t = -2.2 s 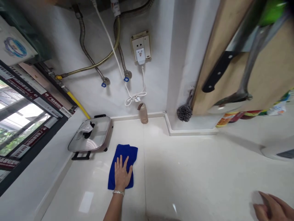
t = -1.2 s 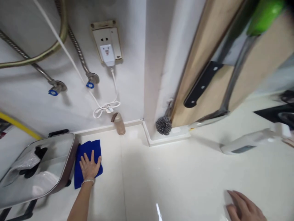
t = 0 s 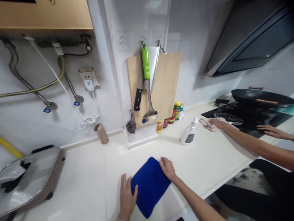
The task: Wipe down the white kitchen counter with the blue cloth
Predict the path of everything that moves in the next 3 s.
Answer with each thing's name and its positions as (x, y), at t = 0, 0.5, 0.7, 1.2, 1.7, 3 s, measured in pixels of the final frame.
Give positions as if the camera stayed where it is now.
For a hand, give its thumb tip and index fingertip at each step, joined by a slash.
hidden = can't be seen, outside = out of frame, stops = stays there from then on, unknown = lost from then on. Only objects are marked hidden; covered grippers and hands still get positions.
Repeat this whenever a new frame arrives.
blue cloth: (151, 186) (150, 186) (150, 182) (170, 177) (161, 179) (164, 148)
left hand: (134, 186)/(131, 177) (135, 186)/(136, 183) (136, 181)/(136, 179) (127, 176)/(127, 170) (118, 182)/(119, 176) (118, 181)/(115, 171)
right hand: (161, 162)/(161, 159) (156, 167)/(156, 167) (162, 168)/(161, 166) (182, 162)/(182, 161) (160, 164)/(158, 159) (159, 148)/(161, 141)

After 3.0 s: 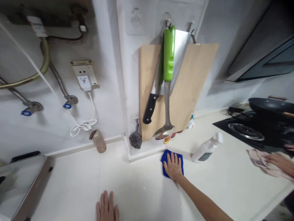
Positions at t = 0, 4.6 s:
blue cloth: (172, 164) (169, 219)
right hand: (165, 163)/(168, 154) outside/(158, 201)

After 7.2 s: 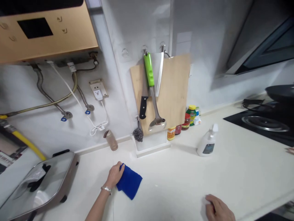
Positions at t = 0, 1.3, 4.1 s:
blue cloth: (129, 181) (126, 191) (137, 180)
left hand: (124, 165)/(123, 169) (115, 200)/(102, 195) (145, 176)/(141, 164)

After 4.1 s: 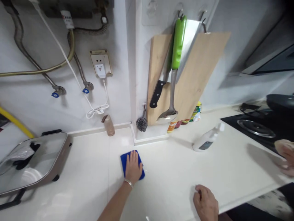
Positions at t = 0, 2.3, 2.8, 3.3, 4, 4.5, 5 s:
blue cloth: (132, 166) (100, 145) (118, 161) (143, 184) (119, 164) (123, 142) (125, 133)
left hand: (140, 163)/(137, 152) (106, 141)/(103, 135) unknown

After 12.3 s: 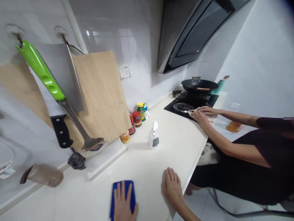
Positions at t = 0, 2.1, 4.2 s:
blue cloth: (123, 200) (132, 159) (127, 165)
left hand: (132, 201)/(129, 184) outside outside
right hand: (166, 182)/(165, 171) (126, 160)/(128, 150) (124, 174)/(122, 163)

